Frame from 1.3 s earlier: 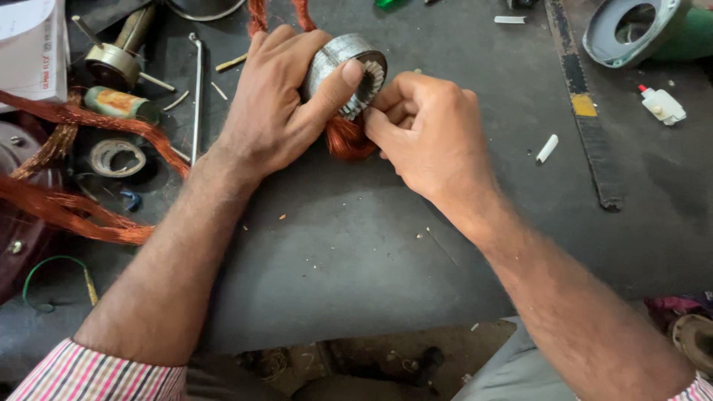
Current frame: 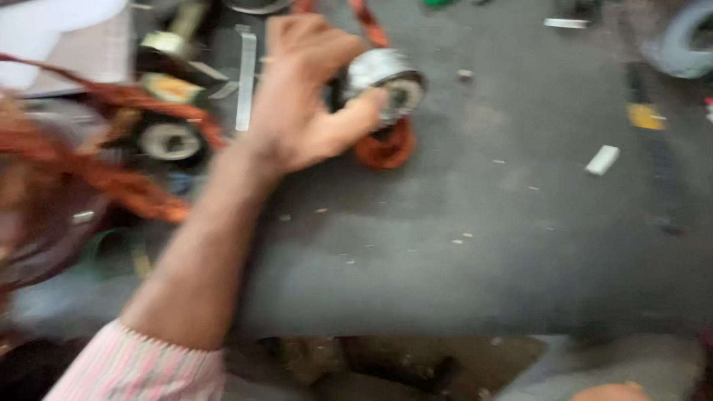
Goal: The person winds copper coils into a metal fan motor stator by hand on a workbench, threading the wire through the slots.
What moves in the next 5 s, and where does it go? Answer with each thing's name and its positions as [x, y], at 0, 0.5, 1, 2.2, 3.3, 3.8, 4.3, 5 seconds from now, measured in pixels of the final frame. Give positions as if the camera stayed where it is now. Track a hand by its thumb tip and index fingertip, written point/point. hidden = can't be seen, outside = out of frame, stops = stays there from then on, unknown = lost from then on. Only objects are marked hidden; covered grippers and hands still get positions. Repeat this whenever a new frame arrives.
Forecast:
metal stator with copper coils: [385, 87] [383, 89] [374, 80] [406, 85] [400, 76] [395, 83] [395, 80] [398, 103]
left hand: [376, 104]/[365, 72] [374, 91]/[356, 70] [339, 43]/[331, 14] [410, 118]/[419, 82] [392, 53]/[420, 32] [387, 72]/[400, 54] [382, 71]/[393, 58] [392, 59]/[394, 54]
right hand: outside/[396, 371] [459, 247]/[440, 210] [398, 88]/[405, 29] [425, 126]/[440, 114] [423, 71]/[426, 19] [420, 85]/[419, 33] [424, 92]/[423, 39] [421, 94]/[409, 41]

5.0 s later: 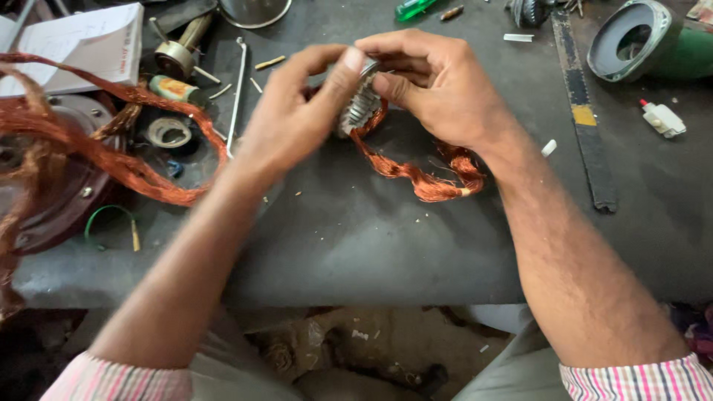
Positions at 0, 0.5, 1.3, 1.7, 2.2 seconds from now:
left hand: [347, 57]/[354, 59] [352, 75]/[360, 94] [356, 71]/[350, 71] [324, 60]/[312, 71] [350, 150]/[350, 118]
right hand: [373, 87]/[363, 46] [354, 170]/[362, 159] [375, 175]/[377, 147] [367, 104]/[378, 41] [365, 156]/[370, 110]

